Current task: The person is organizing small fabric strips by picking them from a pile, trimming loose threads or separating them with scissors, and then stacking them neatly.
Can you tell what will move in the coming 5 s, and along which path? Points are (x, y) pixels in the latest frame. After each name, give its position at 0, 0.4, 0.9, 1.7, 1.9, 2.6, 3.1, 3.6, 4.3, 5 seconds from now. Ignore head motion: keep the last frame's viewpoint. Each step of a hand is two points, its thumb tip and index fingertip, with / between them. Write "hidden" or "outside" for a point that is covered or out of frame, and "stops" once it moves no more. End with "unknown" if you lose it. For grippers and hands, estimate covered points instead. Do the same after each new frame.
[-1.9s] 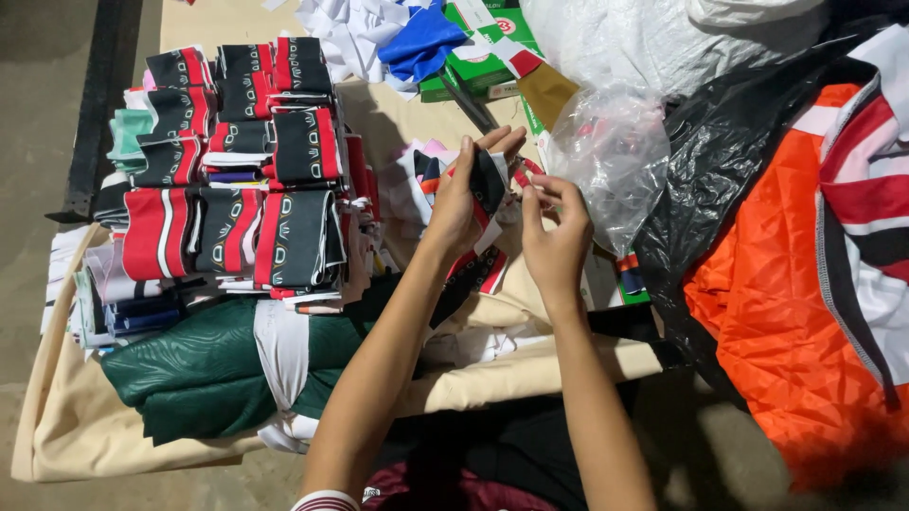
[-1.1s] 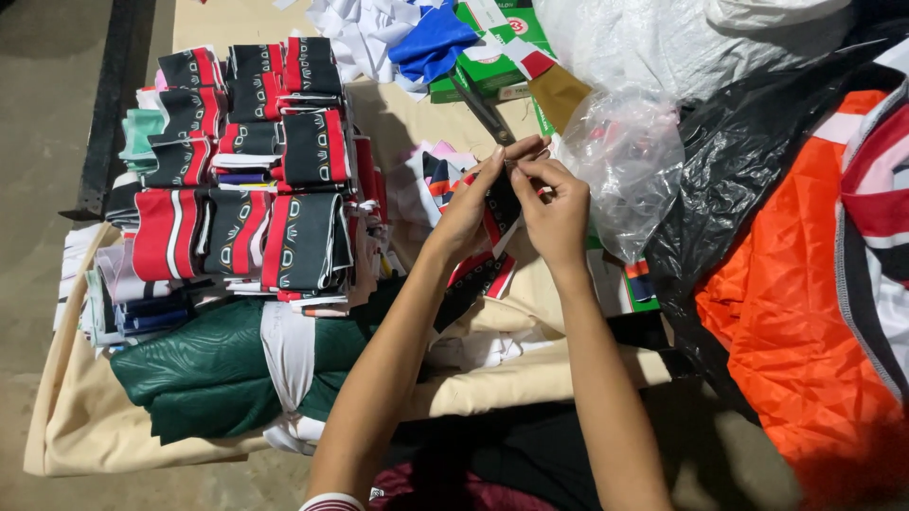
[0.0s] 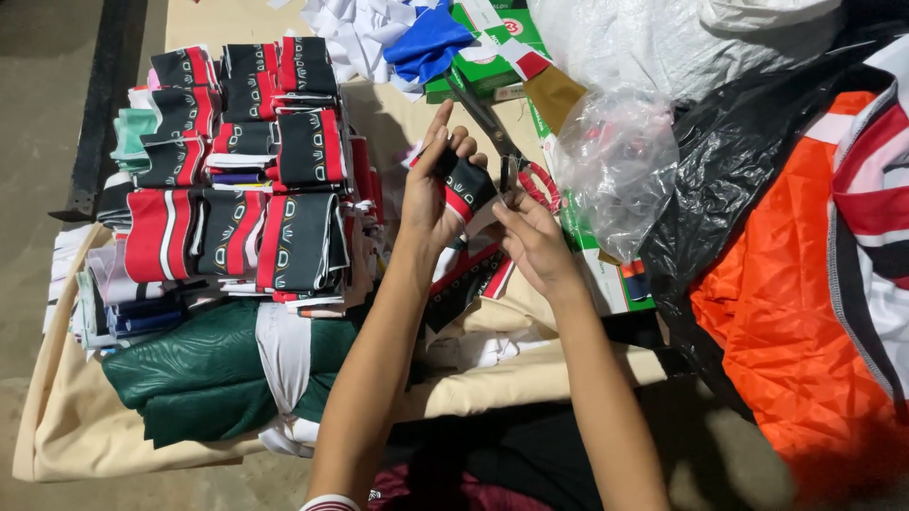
black and red patterned fabric strip: (466, 185) (472, 183) (461, 179) (527, 181) (528, 193) (528, 179) (366, 198) (184, 166) (189, 173) (181, 159)
left hand: (447, 131)/(455, 101) (451, 138)/(472, 113) (406, 125)/(419, 101) (540, 186)/(547, 142) (536, 196)/(542, 138) (526, 169)/(516, 143) (326, 227)/(308, 221) (133, 191)/(142, 188) (151, 175)/(163, 181) (459, 294)/(453, 270)
right hand: (490, 203)/(489, 199) (490, 204)/(467, 199) (497, 200)/(495, 205) (523, 184)/(512, 191) (520, 176)/(511, 196) (552, 166)/(549, 165) (358, 165)/(355, 159) (134, 142)/(143, 140) (163, 165)/(172, 163) (480, 279)/(481, 269)

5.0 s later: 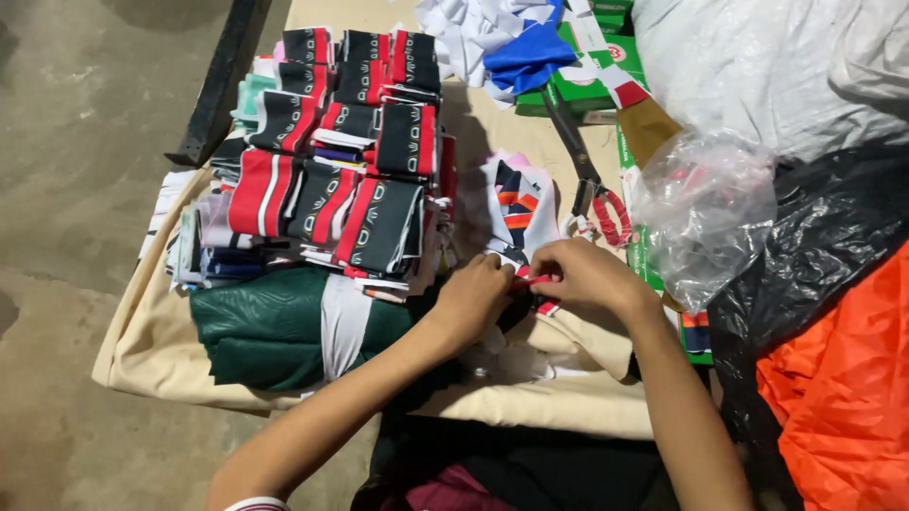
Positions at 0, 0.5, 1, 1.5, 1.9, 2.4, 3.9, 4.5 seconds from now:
black and red patterned fabric strip: (523, 280) (566, 216) (591, 203) (548, 249) (568, 267) (577, 221) (564, 225) (565, 221)
left hand: (506, 301)/(505, 277) (572, 217)/(573, 200) (584, 194)/(591, 247) (525, 150)/(534, 143) (525, 159)/(516, 151) (563, 184)/(558, 169) (563, 160)/(584, 165) (588, 177)/(603, 179)
right hand: (534, 291)/(536, 282) (603, 195)/(596, 190) (626, 185)/(617, 187) (569, 308)/(568, 303) (658, 306)/(645, 301) (599, 181)/(597, 175) (577, 200)/(574, 208) (595, 190)/(582, 201)

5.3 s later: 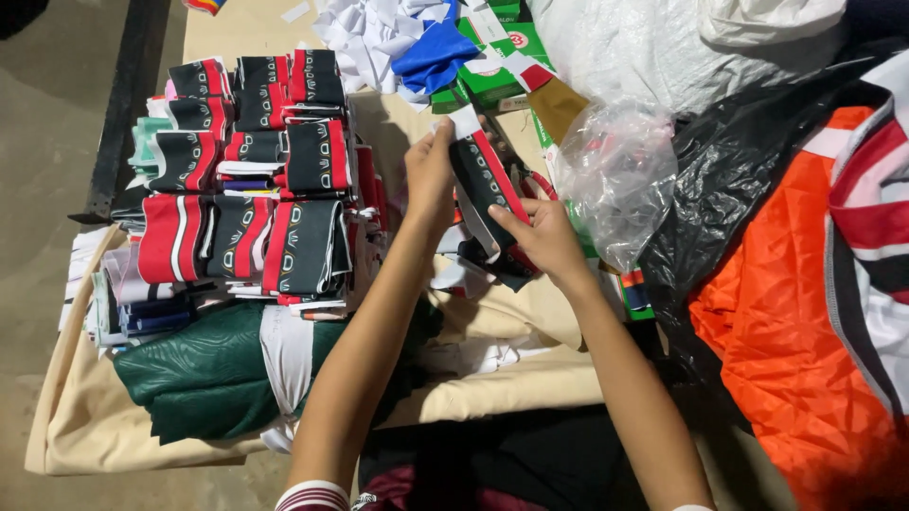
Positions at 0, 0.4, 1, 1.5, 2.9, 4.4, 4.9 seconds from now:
black and red patterned fabric strip: (486, 187) (501, 210) (514, 216) (492, 199) (524, 224) (505, 186) (364, 182)
left hand: (457, 115)/(475, 131) (441, 110)/(441, 122) (440, 126)/(445, 136) (480, 161)/(498, 171) (512, 193)/(538, 207) (496, 173)/(510, 145) (346, 221)/(286, 165)
right hand: (484, 208)/(493, 228) (538, 268)/(540, 282) (580, 273)/(601, 265) (506, 172)/(519, 164) (534, 162)/(531, 143) (510, 189)/(501, 184) (372, 164)/(368, 159)

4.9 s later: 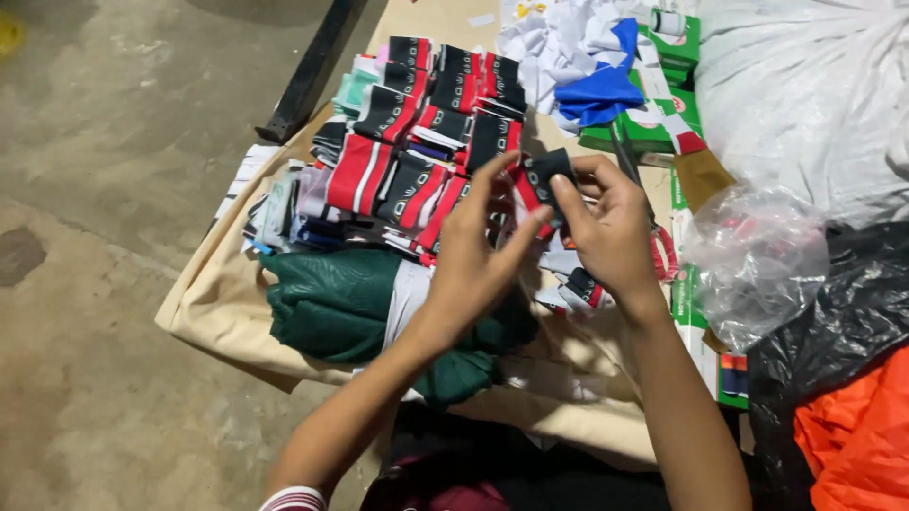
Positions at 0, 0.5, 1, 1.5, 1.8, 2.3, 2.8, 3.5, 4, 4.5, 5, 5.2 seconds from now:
black and red patterned fabric strip: (543, 187) (412, 57) (397, 73) stops
black and red patterned fabric strip: (584, 288) (584, 288) (584, 288) (584, 288) (584, 288) (578, 264) (610, 244) (619, 251) (613, 255) (630, 243) (643, 242) (629, 241)
left hand: (547, 215)/(513, 151) (390, 50)/(391, 23) (382, 75)/(382, 75) (387, 72)/(366, 76) (488, 115)/(478, 114) (559, 249)/(567, 235) (585, 235)/(591, 229) (553, 219)/(561, 207) (583, 193)/(584, 145) (621, 219)/(622, 215) (649, 233)/(663, 208) (625, 214)/(638, 204)
right hand: (563, 175)/(558, 169) (407, 42)/(409, 46) (390, 59)/(404, 55) (392, 64)/(396, 53) (493, 96)/(502, 99) (596, 268)/(586, 252) (599, 242)/(611, 224) (637, 233)/(652, 219) (601, 263)/(613, 242) (640, 228)/(641, 224) (659, 222)/(657, 219) (654, 219)/(658, 217)

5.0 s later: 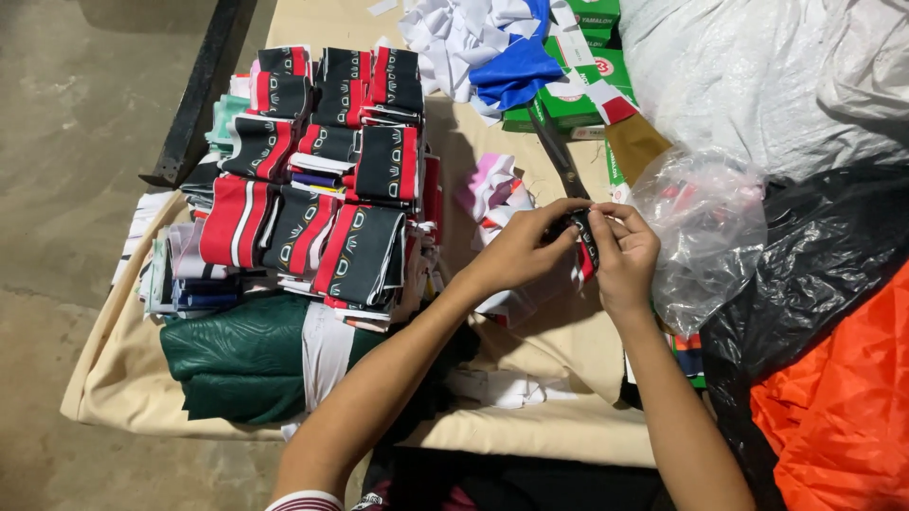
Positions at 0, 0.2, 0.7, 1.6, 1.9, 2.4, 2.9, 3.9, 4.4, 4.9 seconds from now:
black and red patterned fabric strip: (579, 238) (565, 239) (575, 227) (537, 213) (538, 215) (564, 228) (563, 226) (552, 211) (554, 212) (550, 198)
left hand: (580, 231)/(593, 199) (556, 209)/(568, 196) (557, 222)/(585, 192) (545, 164)/(556, 188) (539, 183)/(540, 204) (568, 196)/(568, 208) (524, 191)/(535, 165) (538, 212)/(532, 189) (545, 198)/(521, 181) (544, 187)/(516, 167)
right hand: (595, 212)/(594, 207) (589, 210)/(593, 207) (596, 204)/(586, 202) (584, 207)/(580, 197) (545, 238)/(549, 236) (596, 202)/(575, 214) (604, 213)/(588, 217) (547, 241)/(572, 200) (558, 232)/(549, 231) (571, 215)/(546, 218)

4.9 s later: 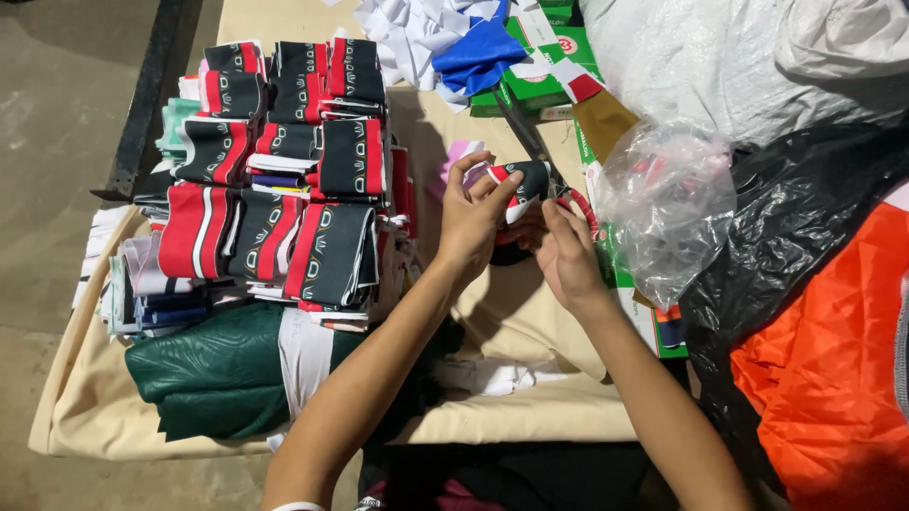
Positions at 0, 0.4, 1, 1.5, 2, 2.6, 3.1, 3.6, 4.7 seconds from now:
black and red patterned fabric strip: (521, 187) (530, 194) (534, 203) (568, 237) (580, 256) (531, 223) (533, 218) (553, 208) (533, 196)
left hand: (516, 177)/(487, 158) (518, 183)/(489, 162) (487, 162)/(463, 141) (481, 169)/(464, 152) (505, 182)/(505, 166) (521, 195)/(521, 170) (540, 171)/(544, 156) (538, 173)/(528, 197) (512, 180)/(506, 177)
right hand: (545, 202)/(520, 207) (547, 203)/(536, 220) (594, 222)/(569, 213) (671, 297)/(654, 283) (671, 309)/(657, 296) (544, 209)/(540, 228) (533, 186)/(524, 206) (578, 204)/(552, 202) (569, 187)/(575, 208)

